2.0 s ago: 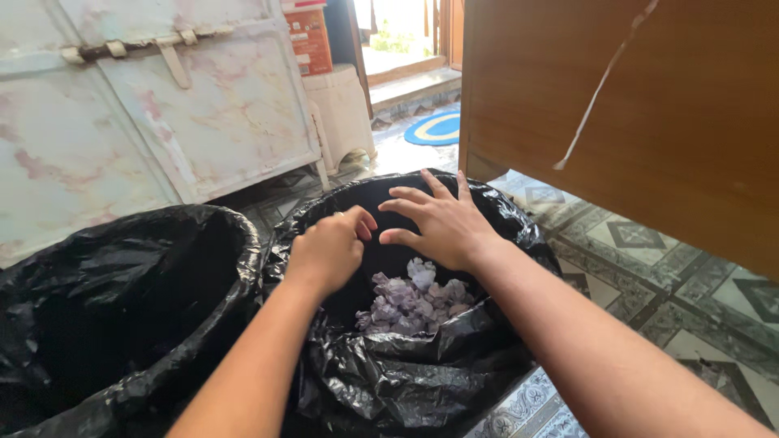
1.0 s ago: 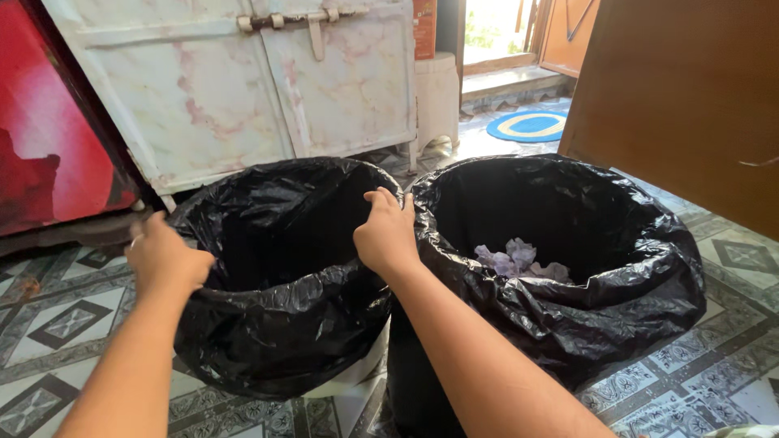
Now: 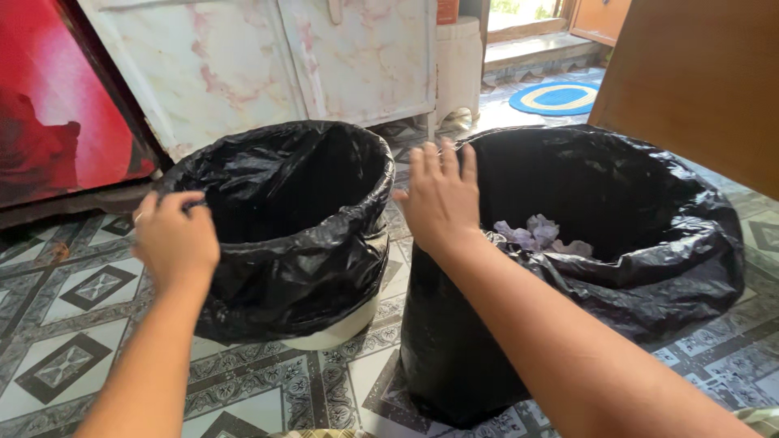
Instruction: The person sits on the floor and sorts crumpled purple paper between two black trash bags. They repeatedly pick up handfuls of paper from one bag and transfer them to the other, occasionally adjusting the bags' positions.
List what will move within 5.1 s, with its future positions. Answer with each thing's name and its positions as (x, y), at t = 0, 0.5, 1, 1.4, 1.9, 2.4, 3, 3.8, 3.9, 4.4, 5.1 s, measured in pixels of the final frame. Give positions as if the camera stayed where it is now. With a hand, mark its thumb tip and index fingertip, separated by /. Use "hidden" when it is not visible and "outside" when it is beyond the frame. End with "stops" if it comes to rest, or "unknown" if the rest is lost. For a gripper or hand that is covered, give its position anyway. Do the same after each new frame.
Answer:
white bin lined with a black trash bag: (278, 231) (280, 222) (380, 183) (409, 178) (349, 178) (350, 179) (386, 195) (372, 220) (359, 200) stops
bin covered by a long black trash bag: (570, 262) (601, 251) (665, 223) (651, 218) (651, 218) (651, 218) (651, 218) (651, 218) (651, 218) (651, 218) (638, 225)
crumpled pale purple paper handful: hidden hidden hidden hidden hidden hidden (412, 251) (439, 161) (452, 164) (539, 128) (646, 163)
left hand: (198, 202)/(199, 194) (371, 223)/(358, 208) (438, 198)/(427, 175) (460, 215)/(467, 184) (328, 252)/(309, 202) (303, 230)/(269, 170) (321, 207)/(303, 144) (343, 190)/(300, 159) (383, 189)/(358, 145) (513, 155)/(513, 118) (601, 216)/(602, 195)
right hand: (399, 193)/(420, 148) (524, 216)/(517, 206) (584, 204)/(580, 172) (528, 148)/(568, 135) (459, 229)/(500, 201) (470, 195)/(482, 162) (414, 270)/(418, 245) (435, 186)/(456, 149) (448, 187)/(455, 152) (527, 134)/(534, 118) (642, 169)/(662, 174)

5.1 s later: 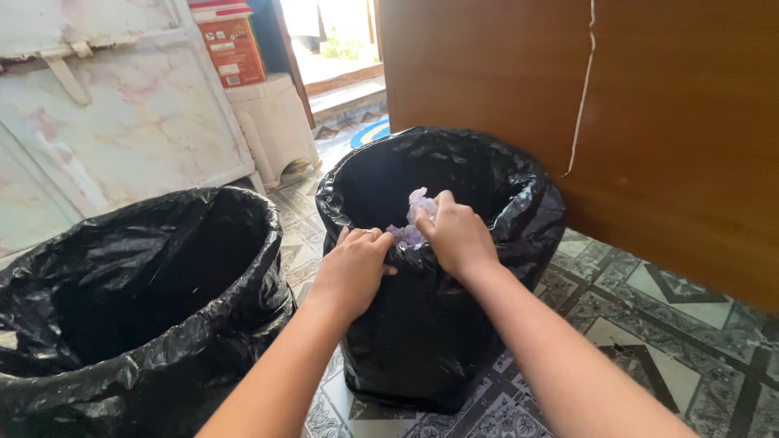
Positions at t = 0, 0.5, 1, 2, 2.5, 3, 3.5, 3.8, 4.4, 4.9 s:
bin covered by a long black trash bag: (436, 262) (414, 275) (410, 283) (413, 275) (429, 264) (453, 250) (423, 264) (429, 267) (418, 259) (417, 264)
crumpled pale purple paper handful: (421, 204) (412, 226) (419, 224) (432, 220) (440, 202) (441, 200) hidden hidden hidden hidden
left hand: (394, 266)/(391, 245) (390, 298)/(360, 265) (398, 297)/(357, 258) (337, 268)/(365, 233) (347, 220)/(342, 193) (365, 214)/(347, 198) (331, 224)/(332, 236) (354, 218)/(335, 185) (369, 233)/(346, 233) (364, 237)/(346, 236)
right hand: (417, 212)/(439, 210) (390, 231)/(412, 229) (417, 231)/(418, 222) (427, 227)/(435, 208) (434, 214)/(443, 194) (410, 226)/(427, 205) (442, 223)/(439, 218) (441, 233)/(433, 214) (389, 245)/(420, 249) (408, 286)/(421, 261)

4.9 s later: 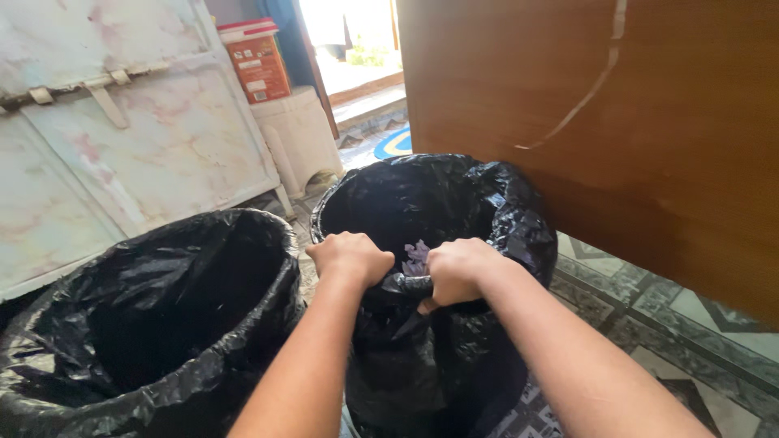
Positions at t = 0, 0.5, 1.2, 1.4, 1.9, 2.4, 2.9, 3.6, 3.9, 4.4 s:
white bin lined with a black trash bag: (148, 328) (148, 328) (148, 328) (148, 328) (152, 348) (126, 358) (115, 365) (116, 364) (123, 362) (130, 367)
bin covered by a long black trash bag: (433, 290) (433, 286) (451, 271) (435, 269) (426, 262) stops
crumpled purple paper wad: hidden hidden hidden hidden hidden hidden hidden hidden (227, 381) (234, 292)
left hand: (379, 260)/(361, 257) (376, 261)/(362, 259) (338, 271)/(347, 254) (176, 279)/(183, 254) (136, 355)/(141, 307) (161, 367)/(175, 325) (240, 386)/(256, 336) outside/(235, 426) (237, 364)/(241, 373) (249, 304)/(238, 280)
right hand: (424, 312)/(438, 284) (420, 320)/(443, 293) (408, 306)/(419, 278) (317, 241)/(343, 229) (287, 262)/(281, 219) (297, 266)/(302, 250) (291, 286)/(298, 268) (298, 295)/(305, 273) (300, 288)/(308, 268) (262, 287)/(300, 280)

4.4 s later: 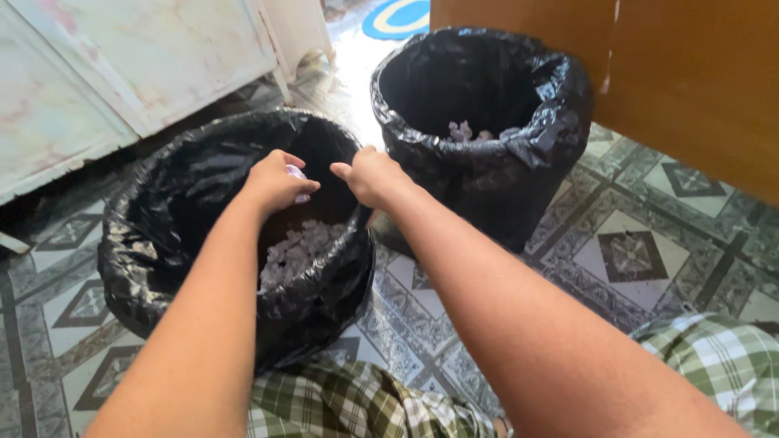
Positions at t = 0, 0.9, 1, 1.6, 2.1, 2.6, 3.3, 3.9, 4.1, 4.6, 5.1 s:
white bin lined with a black trash bag: (237, 237) (238, 206) (238, 206) (238, 206) (238, 206) (238, 206) (238, 206) (238, 206) (255, 234) (222, 237) (189, 210)
bin covered by a long black trash bag: (481, 136) (481, 136) (481, 136) (480, 163) (487, 180) (481, 182) (483, 184) (498, 178) stops
crumpled purple paper wad: (296, 178) (455, 104) (475, 105) (478, 139) (476, 128) (489, 126) hidden hidden hidden hidden hidden
left hand: (314, 188)/(296, 167) (453, 85)/(454, 89) (473, 87)/(468, 87) (433, 201)/(440, 176) (441, 148)/(424, 133) (427, 160)/(425, 150) (429, 150)/(428, 137) (253, 158)/(250, 137) (156, 212)/(150, 172) (128, 216)/(107, 188) (93, 212)/(77, 155)
right hand: (340, 167)/(367, 162) (444, 112)/(467, 78) (468, 107)/(485, 79) (473, 146)/(487, 131) (461, 147)/(466, 120) (483, 115)/(490, 127) (461, 122)/(477, 119) (359, 127)/(366, 103) (340, 156)/(349, 118) (348, 171)/(327, 138) (300, 214)/(274, 194)

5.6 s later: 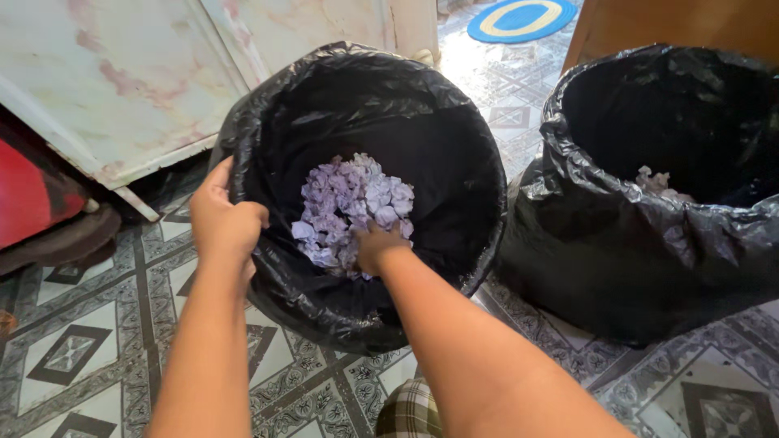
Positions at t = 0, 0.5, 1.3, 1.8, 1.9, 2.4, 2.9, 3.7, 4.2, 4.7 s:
white bin lined with a black trash bag: (363, 197) (364, 198) (324, 233) (320, 215) stops
bin covered by a long black trash bag: (651, 192) (651, 192) (651, 192) (651, 192) (651, 192) (651, 192) (667, 208) (662, 210) (649, 212) (658, 210)
small crumpled pale paper wad: hidden (401, 234) (388, 163) (529, 160) (556, 160) (689, 158) (723, 146) (755, 121) (742, 129) (730, 136)
small crumpled purple paper ball: hidden hidden hidden hidden (475, 146) (566, 150) (598, 150) (608, 160) (605, 159) (615, 160)
left hand: (264, 215)/(249, 149) (263, 213)/(250, 151) (245, 239)/(218, 233) (451, 128)/(453, 136) (486, 136)/(485, 134) (564, 153)/(575, 149) (590, 179)/(598, 164) (599, 182)/(607, 169) (598, 186)/(605, 170) (634, 171)/(623, 166)
right hand: (356, 263)/(358, 228) (390, 264)/(393, 254) (384, 177)/(399, 158) (450, 169)/(450, 153) (485, 165)/(482, 139) (677, 177)/(674, 147) (723, 156)/(709, 138) (733, 132)/(762, 119) (725, 140)/(738, 156) (716, 138)/(736, 144)

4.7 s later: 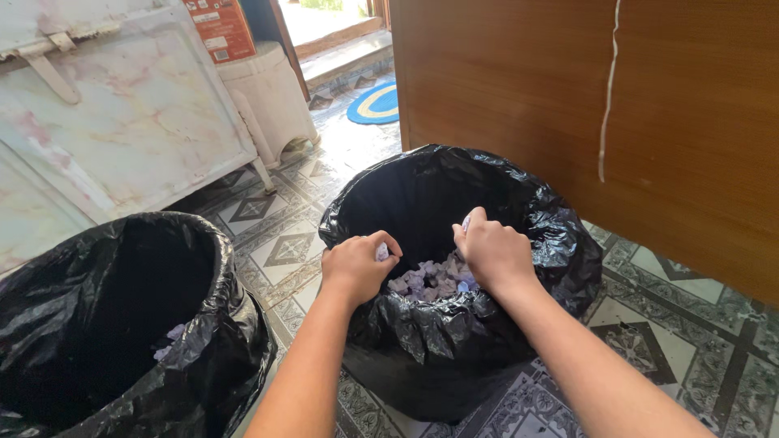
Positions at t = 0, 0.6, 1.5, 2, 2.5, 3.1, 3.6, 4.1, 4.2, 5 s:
bin covered by a long black trash bag: (458, 280) (456, 281) (451, 281) (450, 274) (455, 273) (449, 276) (431, 282) (415, 308) stops
small crumpled purple paper ball: (382, 252) (383, 258) (378, 258) (373, 249) (384, 251) (370, 243) (352, 258) (353, 256) (375, 262) hidden
left hand: (395, 261)/(393, 256) (389, 271)/(391, 267) (380, 274)/(383, 271) (377, 266)/(373, 238) (369, 261)/(380, 215) (376, 237)/(365, 242) (363, 262)/(348, 259) (352, 267)/(356, 253) (382, 271)/(381, 249) (328, 304)/(316, 251)
right hand: (454, 227)/(474, 229) (456, 229)/(473, 251) (434, 226)/(456, 226) (443, 215)/(454, 195) (409, 266)/(402, 231) (435, 262)/(445, 267) (458, 269)/(481, 295) (399, 305)/(413, 307) (394, 310)/(404, 257) (431, 283)/(441, 255)

